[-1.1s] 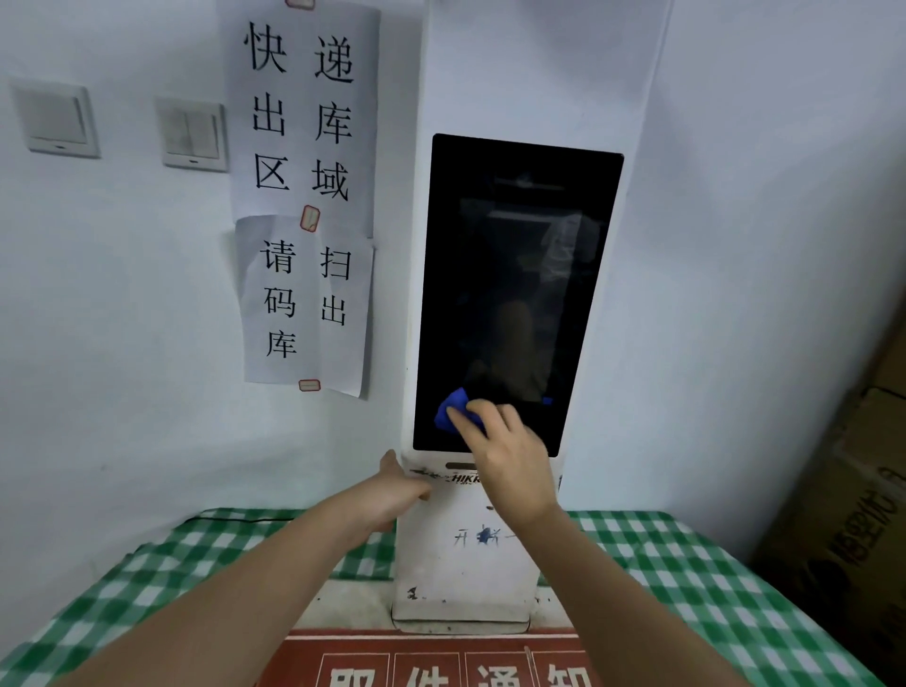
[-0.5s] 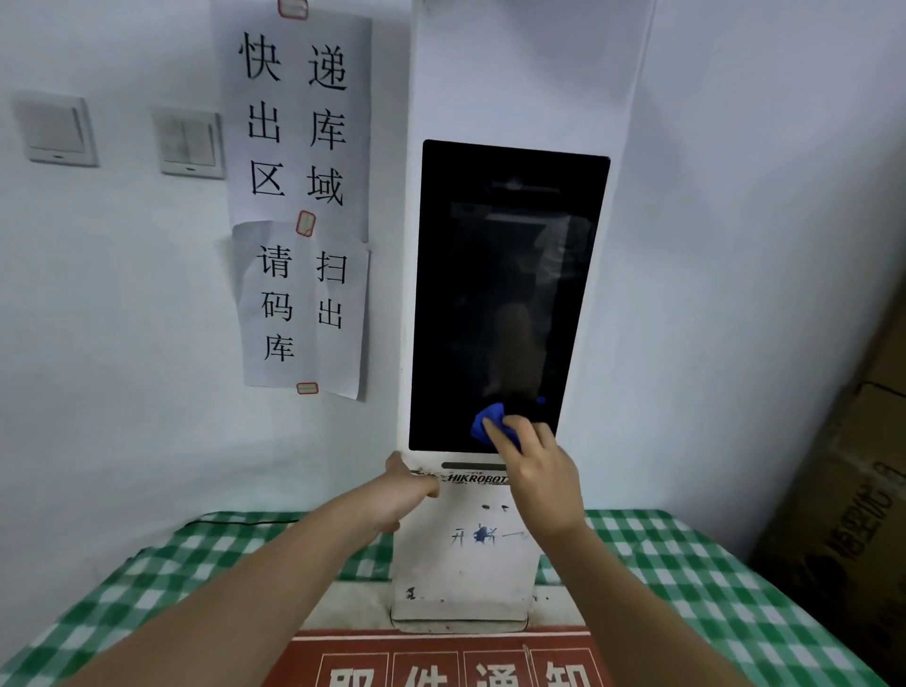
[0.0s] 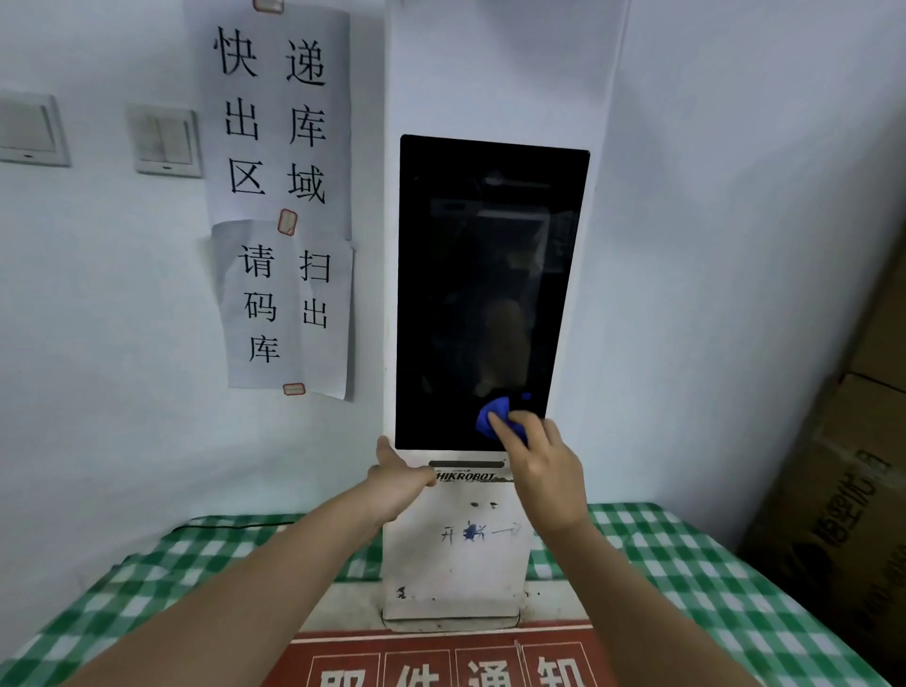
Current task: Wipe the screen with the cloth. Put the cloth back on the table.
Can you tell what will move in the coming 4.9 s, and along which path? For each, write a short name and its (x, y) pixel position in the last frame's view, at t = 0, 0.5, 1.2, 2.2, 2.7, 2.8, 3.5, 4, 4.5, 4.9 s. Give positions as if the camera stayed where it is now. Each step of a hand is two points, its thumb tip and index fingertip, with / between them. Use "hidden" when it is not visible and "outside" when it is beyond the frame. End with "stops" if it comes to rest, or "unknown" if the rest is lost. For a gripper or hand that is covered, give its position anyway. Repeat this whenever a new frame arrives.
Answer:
blue cloth: (495, 418) (516, 432) (525, 449) (491, 491) (420, 534) (422, 549) (581, 643) (701, 666) (693, 659) (722, 637)
left hand: (429, 471)/(383, 430) (428, 470)/(382, 427) (431, 472)/(389, 434) (455, 529)/(461, 525) (406, 505)/(433, 512) (410, 517)/(429, 526) (580, 603)/(549, 565) (695, 621)/(694, 625) (691, 613)/(686, 600) (674, 594)/(688, 593)
right hand: (533, 469)/(502, 417) (552, 483)/(519, 431) (560, 497)/(530, 450) (482, 471)/(477, 439) (424, 479)/(414, 480) (434, 502)/(423, 488) (582, 572)/(582, 564) (709, 594)/(702, 590) (706, 582)/(682, 589) (734, 586)/(712, 569)

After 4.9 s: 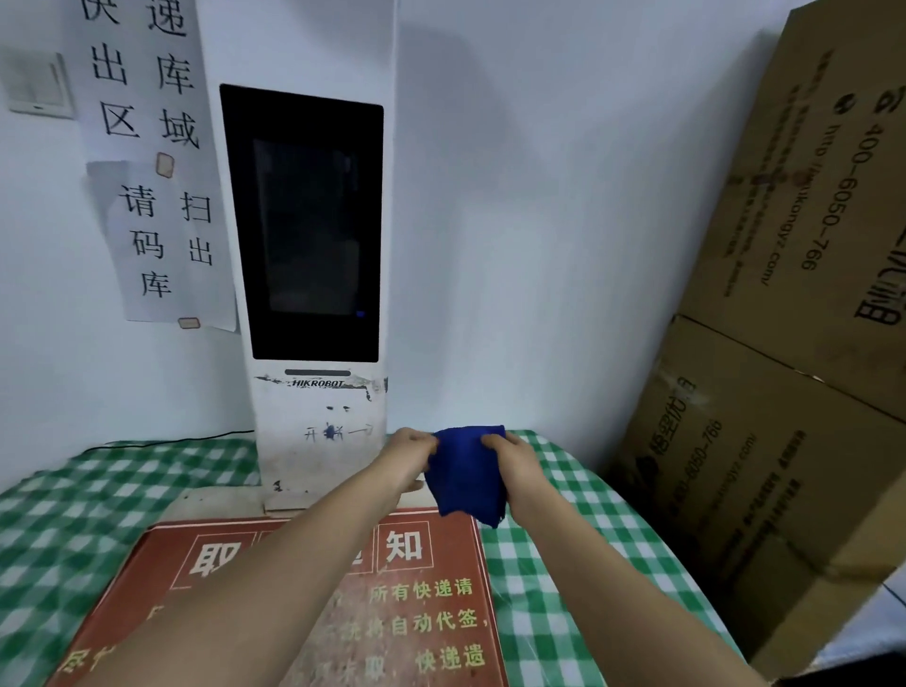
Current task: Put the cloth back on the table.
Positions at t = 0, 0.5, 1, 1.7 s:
blue cloth: (467, 473) (502, 494) (527, 542) (523, 547)
left hand: (434, 445)/(444, 444) (472, 484)/(480, 479) (508, 526)/(494, 512) (501, 534)/(504, 540)
right hand: (482, 440)/(477, 434) (521, 464)/(511, 467) (550, 529)/(545, 510) (552, 529)/(543, 517)

